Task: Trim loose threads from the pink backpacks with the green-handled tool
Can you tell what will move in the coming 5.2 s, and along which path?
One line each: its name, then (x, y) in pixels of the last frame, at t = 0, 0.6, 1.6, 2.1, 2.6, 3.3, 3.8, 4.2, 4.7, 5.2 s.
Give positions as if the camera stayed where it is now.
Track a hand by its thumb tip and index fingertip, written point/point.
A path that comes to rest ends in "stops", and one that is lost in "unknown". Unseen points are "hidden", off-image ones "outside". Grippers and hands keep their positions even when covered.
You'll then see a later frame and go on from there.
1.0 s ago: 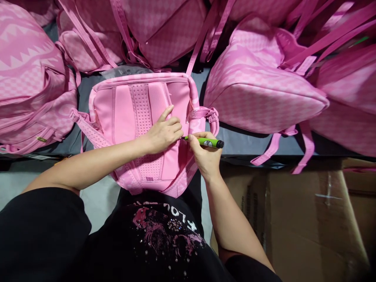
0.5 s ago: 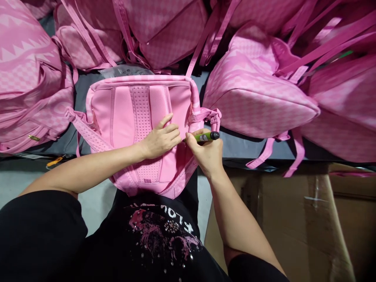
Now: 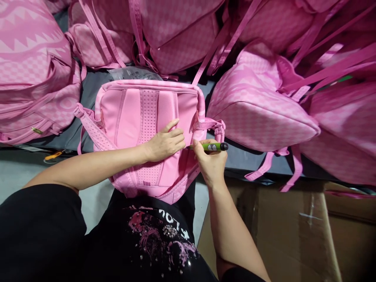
pink patterned backpack: (150, 138) (153, 141) (153, 172) (166, 191) (167, 177) (167, 165) (164, 164) (162, 164) (160, 163) (158, 162)
green-handled thread trimming tool: (210, 146) (205, 149) (227, 198) (182, 179) (184, 171) (182, 135) (178, 139) (180, 145) (178, 144) (175, 145)
left hand: (183, 142)/(178, 144) (183, 141)/(180, 143) (179, 159)/(167, 145) (157, 140)/(169, 121) (165, 143)/(189, 111) (168, 133)/(177, 104) (168, 129)/(177, 103) (167, 128)/(175, 105) (166, 125)/(175, 105) (166, 125)/(175, 106)
right hand: (192, 140)/(194, 146) (189, 142)/(192, 146) (200, 174)/(219, 167) (170, 165)/(164, 159) (172, 165)/(171, 154) (170, 134)/(179, 119) (170, 143)/(169, 140) (172, 145)/(168, 142) (171, 146)/(167, 143) (169, 146)/(165, 143)

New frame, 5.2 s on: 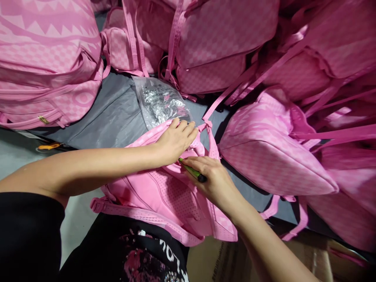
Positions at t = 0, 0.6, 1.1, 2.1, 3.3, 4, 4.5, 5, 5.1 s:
pink patterned backpack: (167, 184) (168, 182) (168, 182) (178, 195) (172, 193) (168, 192) (165, 192) (163, 193) (162, 191)
green-handled thread trimming tool: (193, 172) (198, 173) (197, 174) (193, 184) (171, 172) (152, 166) (154, 167) (155, 167) (151, 166)
left hand: (185, 146)/(199, 128) (184, 143)/(198, 128) (185, 144)/(198, 128) (154, 161)/(186, 129) (133, 150)/(153, 120) (136, 147)/(153, 121) stops
right hand: (187, 171)/(182, 166) (186, 171)/(183, 165) (187, 170)/(184, 166) (184, 182)/(181, 176) (166, 171)/(162, 166) (146, 164)/(146, 159) (146, 166)/(143, 158) stops

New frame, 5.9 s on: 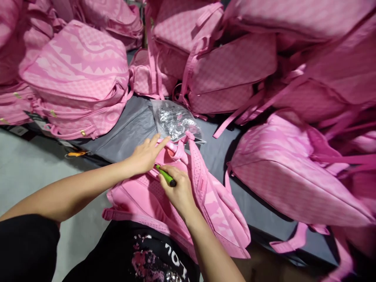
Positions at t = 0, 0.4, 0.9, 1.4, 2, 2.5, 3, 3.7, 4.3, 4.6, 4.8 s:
pink patterned backpack: (179, 200) (180, 198) (181, 196) (179, 205) (173, 206) (172, 204) (171, 206) (171, 203) (173, 201) (170, 201) (163, 200)
green-handled thread trimming tool: (166, 175) (228, 149) (203, 145) (208, 168) (165, 169) (158, 170) (146, 160) (144, 161) (164, 166) (163, 167) (168, 167)
small black tag: hidden hidden (198, 142) (184, 163) (158, 169) hidden hidden hidden hidden hidden hidden
left hand: (152, 158)/(169, 138) (151, 159)/(166, 139) (152, 159)/(167, 139) (153, 159)/(168, 138) (154, 165)/(152, 136) (146, 173)/(140, 146) (139, 172)/(138, 147) (139, 169)/(137, 146) (150, 179)/(142, 151) (148, 178)/(140, 152) (150, 181)/(144, 155)
right hand: (162, 175)/(159, 169) (223, 147)/(215, 142) (202, 148)/(199, 148) (197, 161)/(190, 161) (166, 170)/(163, 171) (158, 170)/(158, 172) (139, 165)/(144, 162) (141, 169)/(144, 165) (159, 171)/(159, 169) (159, 171)/(155, 166) (164, 174)/(165, 169)

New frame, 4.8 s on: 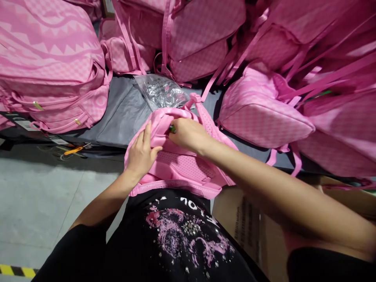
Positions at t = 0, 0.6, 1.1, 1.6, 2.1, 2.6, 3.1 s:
pink patterned backpack: (176, 155) (193, 156) (192, 154) (192, 153) (200, 156) (209, 155) (213, 156)
green-handled thread trimming tool: (173, 128) (224, 137) (234, 140) (254, 152) (230, 153) (229, 151) (235, 153)
left hand: (161, 145)/(151, 121) (194, 158)/(196, 133) (196, 155)/(201, 133) (178, 149)/(178, 130) (212, 143)/(208, 142) (216, 146)/(213, 145) (224, 145)/(218, 144)
right hand: (172, 135)/(171, 132) (215, 146)/(214, 143) (224, 148)/(223, 144) (243, 152)/(242, 149) (224, 154)/(220, 142) (223, 151)/(216, 143) (229, 153)/(222, 143)

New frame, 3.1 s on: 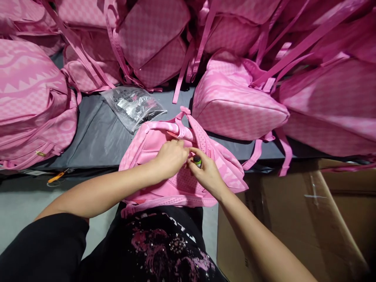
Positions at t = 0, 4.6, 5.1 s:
pink patterned backpack: (176, 166) (199, 89) (199, 89)

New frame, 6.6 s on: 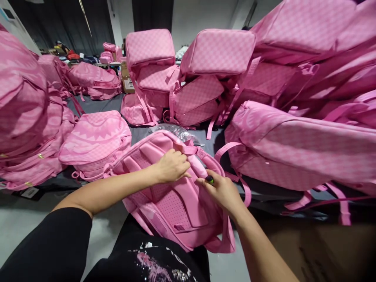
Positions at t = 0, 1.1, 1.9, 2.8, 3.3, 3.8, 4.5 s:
pink patterned backpack: (173, 192) (173, 187) (172, 188) (161, 180) (156, 179) (158, 179) (161, 186)
green-handled thread trimming tool: (210, 180) hidden hidden (207, 171) (199, 167) (200, 166) (196, 184)
left hand: (193, 175)/(182, 166) (164, 153)/(161, 143) (175, 164)/(167, 157) (182, 173)/(180, 170) (179, 171)/(180, 171) (179, 171)/(179, 170) (175, 172)/(168, 165)

